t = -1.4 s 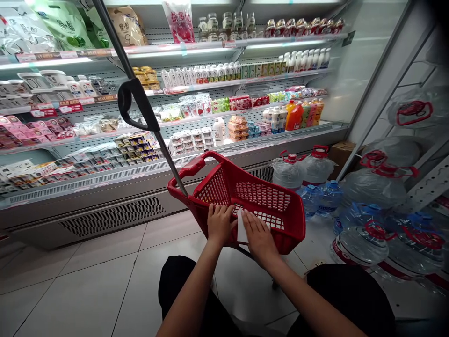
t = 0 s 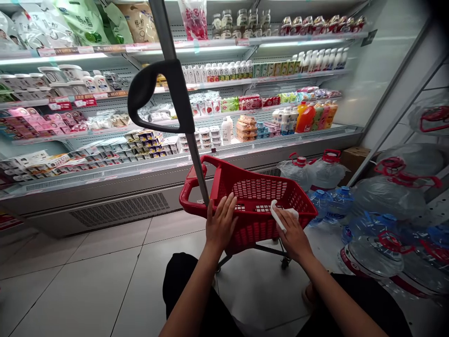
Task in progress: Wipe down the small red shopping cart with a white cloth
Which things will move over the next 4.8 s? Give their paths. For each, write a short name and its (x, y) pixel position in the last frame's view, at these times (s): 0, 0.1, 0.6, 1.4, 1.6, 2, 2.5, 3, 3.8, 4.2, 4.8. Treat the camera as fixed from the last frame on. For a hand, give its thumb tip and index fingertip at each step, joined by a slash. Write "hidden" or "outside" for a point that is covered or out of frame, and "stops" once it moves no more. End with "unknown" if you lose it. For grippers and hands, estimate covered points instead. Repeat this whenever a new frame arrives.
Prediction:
small red shopping cart: (246, 208) (247, 208) (251, 202) (248, 201) (248, 203) (254, 202) (258, 201) (256, 199) (251, 196) stops
white cloth: (282, 215) (283, 214) (229, 207) (252, 218) (281, 220) (257, 219) (291, 228) (299, 236) (304, 222) (283, 238) (273, 245)
left hand: (235, 214)/(238, 196) (237, 217)/(238, 198) (244, 222)/(241, 200) (245, 221)/(240, 200) (244, 220)/(240, 201) (252, 221)/(247, 203) (261, 219)/(252, 201) (252, 210)/(249, 194) (259, 221)/(246, 202) (251, 220)/(244, 201) (255, 225)/(251, 210)
right hand: (278, 225)/(274, 207) (279, 223)/(275, 206) (235, 225)/(228, 207) (255, 224)/(246, 206) (283, 227)/(273, 207) (259, 229)/(250, 208) (293, 237)/(286, 214) (302, 245)/(292, 221) (309, 241)/(297, 219) (286, 254)/(272, 233) (282, 253)/(266, 234)

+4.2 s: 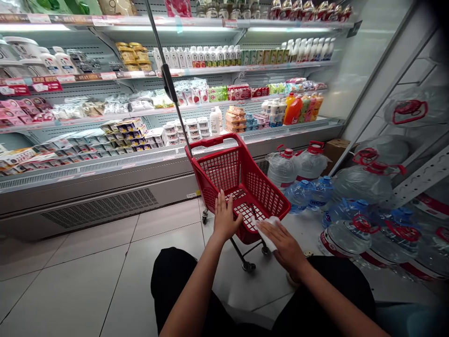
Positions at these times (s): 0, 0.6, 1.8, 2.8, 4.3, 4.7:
white cloth: (269, 229) (259, 237) (242, 234) (271, 197) (259, 200) (257, 197)
left hand: (238, 213)/(231, 194) (242, 218)/(238, 204) (233, 220)/(226, 202) (221, 221)/(218, 208) (246, 225)/(239, 205) (237, 229)/(232, 208)
right hand: (271, 244)/(259, 225) (268, 244)/(252, 226) (255, 252)/(232, 233) (268, 212)/(255, 195) (268, 215)/(251, 198) (258, 213)/(246, 197)

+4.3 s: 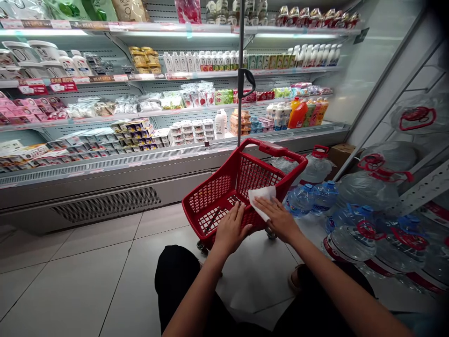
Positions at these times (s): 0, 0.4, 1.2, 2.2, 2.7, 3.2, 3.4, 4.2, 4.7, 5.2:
small red shopping cart: (242, 195) (240, 191) (241, 187) (248, 190) (249, 190) (249, 189) (249, 193) (254, 200) (254, 197) (258, 191)
white cloth: (262, 200) (260, 197) (270, 220) (277, 212) (269, 232) (276, 222) (286, 225) (277, 215) (273, 211) hidden
left hand: (249, 225)/(243, 205) (240, 228)/(236, 208) (236, 223)/(232, 207) (258, 232)/(252, 211) (261, 250)/(262, 217) (274, 231)/(271, 208) (268, 229)/(270, 209) (246, 209)/(247, 194) (242, 203)/(238, 195) (258, 216)/(246, 189)
right hand: (271, 216)/(255, 198) (262, 214)/(249, 198) (276, 216)/(271, 212) (272, 228)/(266, 211) (271, 243)/(262, 225) (278, 232)/(274, 214) (289, 234)/(283, 216) (276, 224)/(272, 204) (274, 219)/(269, 201) (234, 215)/(231, 196)

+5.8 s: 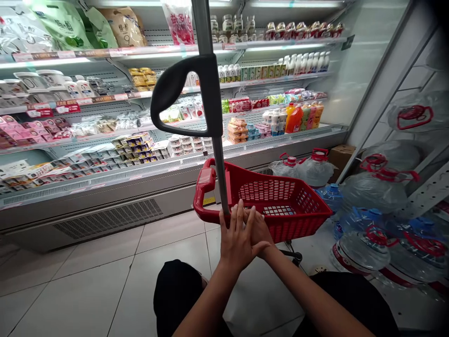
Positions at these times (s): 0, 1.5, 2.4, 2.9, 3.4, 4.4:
small red shopping cart: (261, 202) (260, 208) (253, 204) (253, 199) (252, 205) (240, 208)
white cloth: hidden (250, 225) (272, 226) (276, 250) (300, 236) (259, 258)
left hand: (270, 241)/(255, 207) (254, 231)/(243, 209) (257, 230)/(253, 208) (268, 228)/(257, 210) (258, 224)/(241, 209) (245, 245)/(238, 222)
right hand: (237, 225)/(233, 209) (251, 232)/(244, 212) (271, 226)/(264, 218) (281, 257)/(270, 233) (304, 251)/(290, 231) (275, 272)/(247, 256)

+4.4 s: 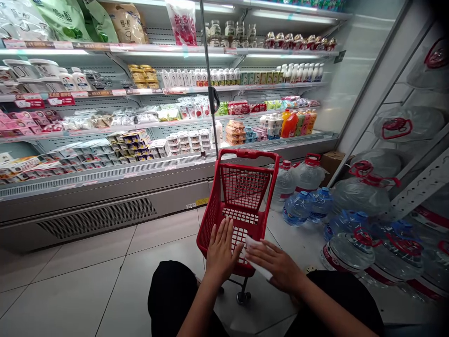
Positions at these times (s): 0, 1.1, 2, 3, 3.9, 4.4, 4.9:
small red shopping cart: (239, 208) (248, 209) (257, 208) (254, 205) (242, 198) (238, 199) (242, 195)
white cloth: (257, 256) (285, 198) (274, 216) (291, 192) (258, 211) (260, 231) (255, 237)
left hand: (243, 243)/(237, 221) (232, 231)/(225, 211) (252, 241)/(243, 215) (253, 236)/(238, 211) (240, 248)/(233, 212) (240, 242)/(239, 216) (247, 245)/(249, 217)
right hand: (271, 270)/(245, 255) (289, 216)/(280, 198) (284, 231)/(268, 215) (296, 205)/(287, 188) (263, 227)/(252, 210) (275, 256)/(256, 234) (257, 257)/(245, 233)

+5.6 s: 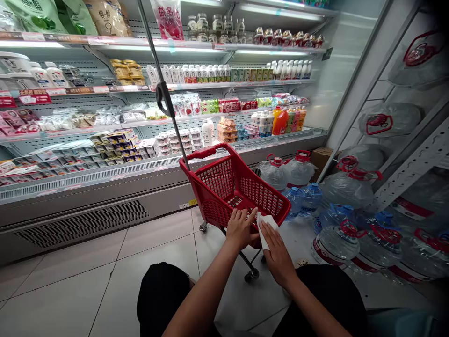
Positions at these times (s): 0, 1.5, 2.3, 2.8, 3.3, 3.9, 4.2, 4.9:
small red shopping cart: (233, 194) (232, 204) (242, 200) (241, 205) (246, 205) (245, 206) (244, 204) (236, 201)
white cloth: (267, 227) (241, 217) (245, 214) (273, 216) (241, 223) (307, 228) (259, 224) (262, 265)
left hand: (263, 234)/(258, 208) (220, 212)/(215, 198) (251, 225)/(240, 198) (237, 222)/(229, 204) (240, 225)/(231, 206) (235, 217)/(228, 200) (250, 221)/(247, 204) (251, 227)/(243, 210)
right hand: (268, 247)/(261, 225) (241, 224)/(238, 204) (230, 229)/(225, 209) (266, 220)/(263, 208) (238, 228)/(231, 211) (300, 235)/(297, 218) (255, 230)/(249, 212) (266, 267)/(254, 245)

